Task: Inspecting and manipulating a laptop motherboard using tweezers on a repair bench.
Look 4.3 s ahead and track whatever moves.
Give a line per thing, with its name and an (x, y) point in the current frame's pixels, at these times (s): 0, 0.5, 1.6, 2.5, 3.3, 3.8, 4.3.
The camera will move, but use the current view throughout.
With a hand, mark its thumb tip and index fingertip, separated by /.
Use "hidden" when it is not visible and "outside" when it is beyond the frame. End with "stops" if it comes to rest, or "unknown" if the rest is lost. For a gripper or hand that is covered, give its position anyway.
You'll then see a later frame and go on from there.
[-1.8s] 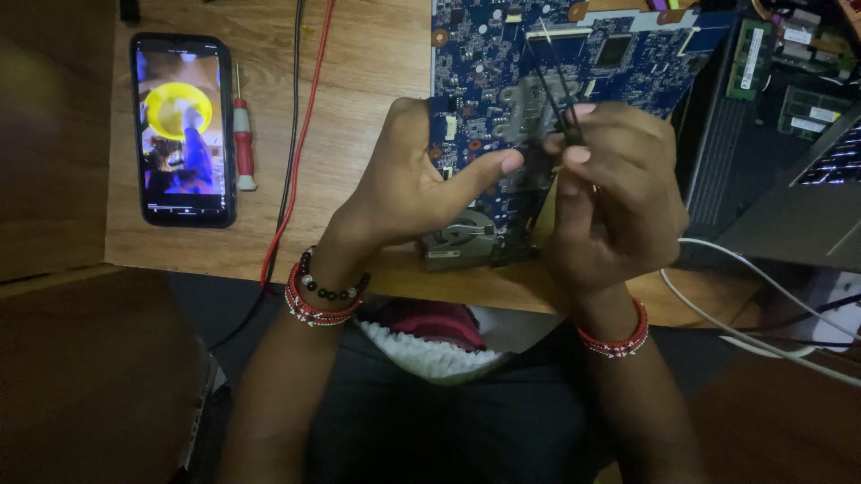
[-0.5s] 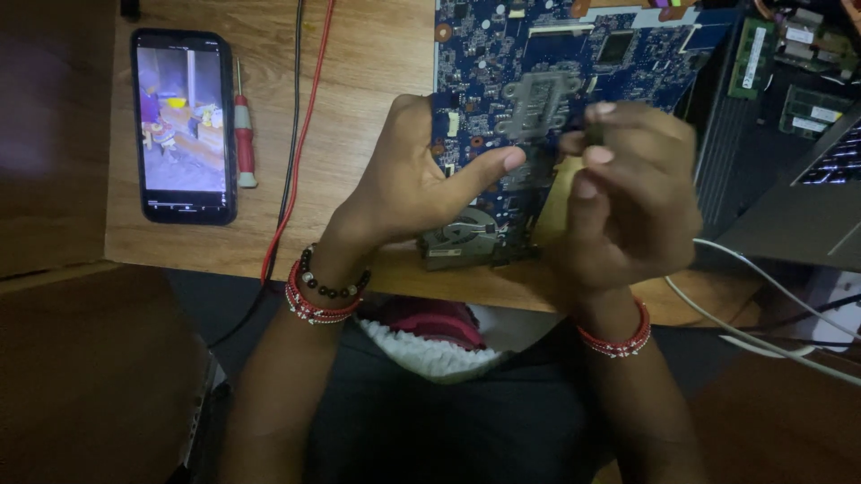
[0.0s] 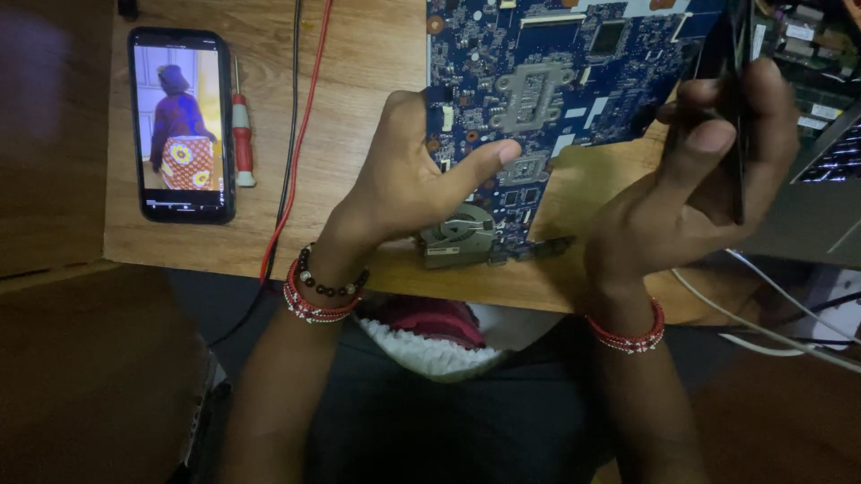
blue laptop motherboard with cooling fan: (533, 78) (493, 62) (362, 58) (368, 61) (385, 59) (398, 57) (401, 56)
black tweezers: (741, 114) (742, 147) (602, 95) (560, 108) (565, 106) (571, 101) (572, 102)
left hand: (517, 144)/(504, 90) (482, 101)/(478, 86) (312, 51)/(256, 32) (316, 55)/(240, 48) (324, 95)/(248, 32) (267, 93)/(249, 16) (261, 92)/(237, 23)
right hand: (722, 134)/(766, 83) (743, 140)/(747, 116) (597, 104)/(589, 79) (531, 140)/(536, 96) (536, 136)/(546, 98) (541, 127)/(552, 90) (540, 127)/(552, 89)

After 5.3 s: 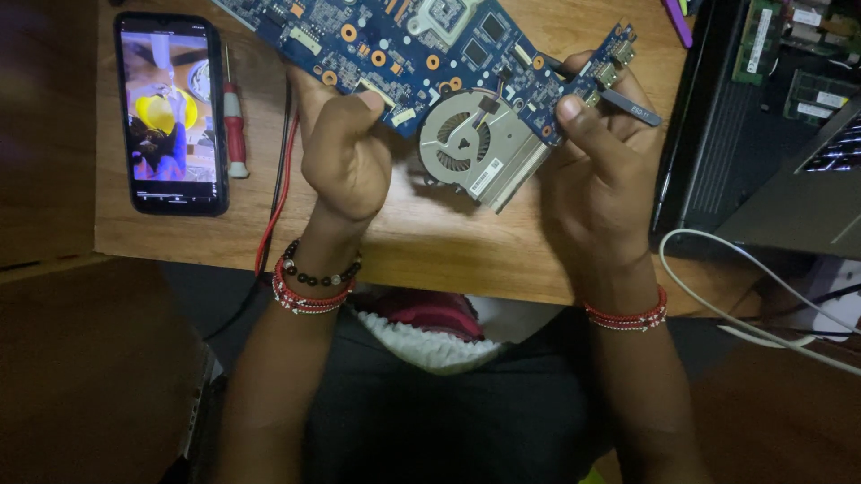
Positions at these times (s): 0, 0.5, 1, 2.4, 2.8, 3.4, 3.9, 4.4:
blue laptop motherboard with cooling fan: (420, 38) (420, 39) (419, 41) (386, 79) (322, 68) (356, 70) (369, 81) (389, 79)
black tweezers: (587, 83) (590, 85) (591, 83) (599, 99) (556, 97) (559, 92) (561, 87) (571, 72)
left hand: (371, 104)/(342, 40) (363, 101)/(313, 4) (363, 110)/(315, 11) (377, 81)/(467, 99) (425, 62)/(482, 3) (308, 26)/outside (367, 54)/outside (470, 143)/(499, 109)
right hand: (561, 103)/(575, 71) (562, 103)/(574, 71) (561, 106)/(576, 70) (550, 162)/(569, 158) (518, 153)/(521, 128) (495, 142)/(527, 85) (532, 131)/(546, 103) (566, 129)/(573, 101)

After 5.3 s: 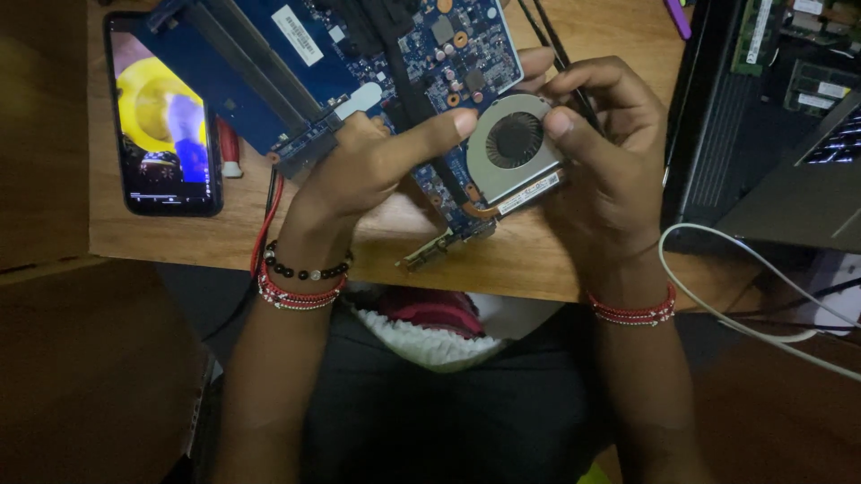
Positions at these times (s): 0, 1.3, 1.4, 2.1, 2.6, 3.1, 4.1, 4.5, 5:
blue laptop motherboard with cooling fan: (390, 70) (400, 77) (400, 78) (405, 81) (412, 82) (420, 81) (432, 76) stops
black tweezers: (568, 70) (564, 101) (564, 101) (597, 74) (649, 93) (610, 136) (550, 155) (530, 181) (522, 180)
left hand: (472, 123)/(484, 115) (491, 150)/(454, 169) (491, 151)/(457, 167) (494, 150)/(498, 144) (494, 151)/(500, 131) (496, 154)/(482, 151) (498, 159)/(437, 197) (499, 154)/(452, 185) (481, 159)/(452, 176)
right hand: (549, 117)/(558, 91) (509, 159)/(540, 105) (510, 160)/(541, 106) (585, 99)/(574, 67) (645, 112)/(648, 65) (587, 118)/(598, 102) (524, 149)/(547, 141) (488, 167)/(505, 169) (475, 165)/(492, 168)

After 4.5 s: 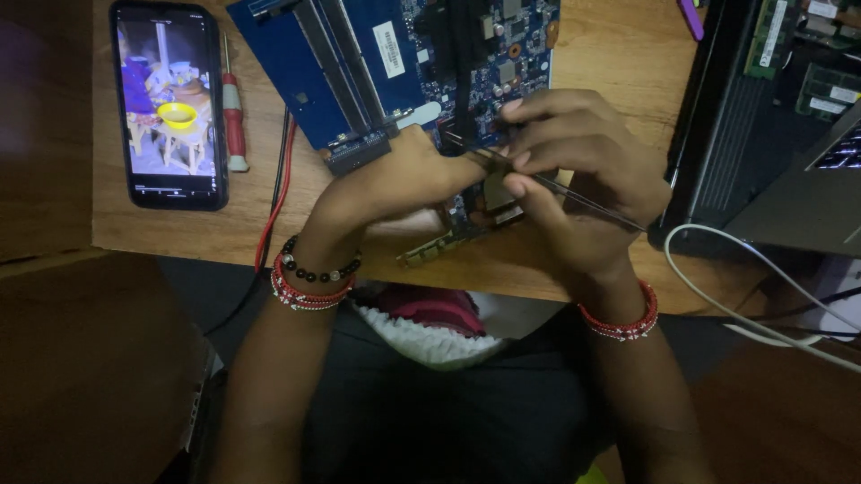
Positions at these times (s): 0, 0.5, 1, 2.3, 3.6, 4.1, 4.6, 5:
blue laptop motherboard with cooling fan: (448, 73) (448, 70) (455, 68) (470, 88) (475, 96) stops
black tweezers: (543, 181) (535, 180) hidden (455, 243) (450, 245) (453, 249) (451, 259) (443, 288)
left hand: (509, 153)/(461, 183) (490, 158)/(460, 174) (511, 154)/(437, 186) (540, 154)/(490, 109) (539, 157)/(423, 118) (534, 152)/(443, 93) (534, 149)/(455, 109) (535, 156)/(417, 93)
right hand: (502, 166)/(518, 169) (488, 163)/(505, 167) (554, 225)/(501, 214) (451, 262)/(472, 266) (440, 256)/(467, 277) (440, 262)/(465, 274) (445, 275)/(462, 284) (432, 289)/(449, 299)

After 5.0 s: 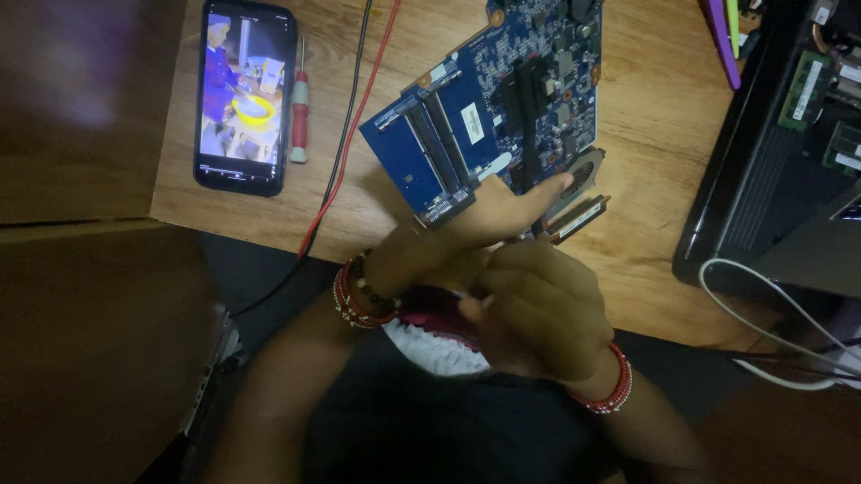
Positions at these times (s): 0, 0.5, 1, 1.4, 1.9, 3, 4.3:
blue laptop motherboard with cooling fan: (510, 116) (509, 116) (510, 118) (521, 134) (530, 143) (509, 135) (516, 140)
black tweezers: (478, 292) (501, 280) (524, 278) (584, 223) (699, 210) (639, 181) (629, 183)
left hand: (566, 179)/(459, 108) (570, 175)/(489, 114) (559, 194)/(547, 135) (566, 215)/(532, 206) (527, 246)/(546, 241) (539, 234)/(532, 217) (543, 235)/(562, 195)
right hand: (468, 291)/(481, 303) (476, 278)/(489, 270) (499, 274)/(519, 268) (564, 242)/(592, 236) (696, 226)/(715, 197) (622, 177)/(629, 164) (615, 181)/(619, 167)

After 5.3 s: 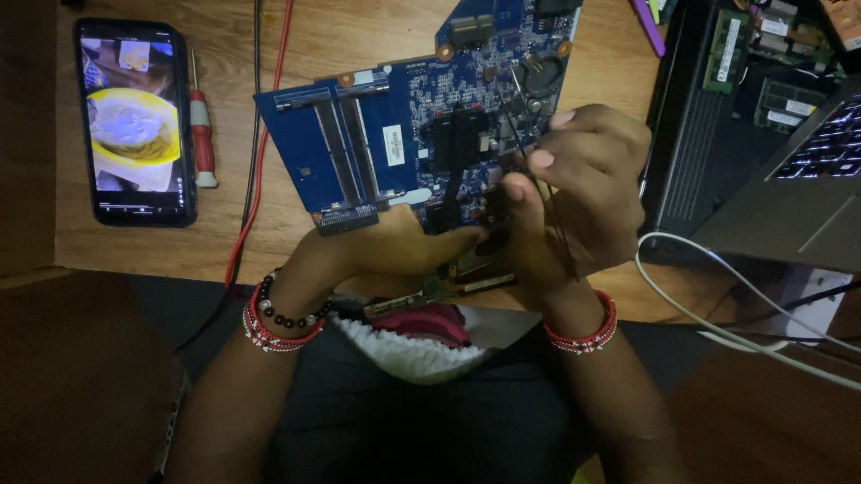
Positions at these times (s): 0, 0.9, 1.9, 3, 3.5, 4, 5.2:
black tweezers: (541, 175) (520, 166) (513, 160) (516, 166) (510, 160) (514, 164) (529, 161)
left hand: (483, 231)/(500, 197) (481, 228)/(474, 233) (480, 227)/(475, 225) (479, 226)/(471, 232) (483, 226)/(466, 225) (482, 226)/(483, 221) (483, 227)/(492, 225)
right hand: (520, 177)/(534, 167) (510, 182)/(512, 160) (499, 180)/(500, 156) (516, 185)/(508, 149) (496, 179)/(506, 142) (507, 176)/(507, 145) (520, 173)/(518, 163)

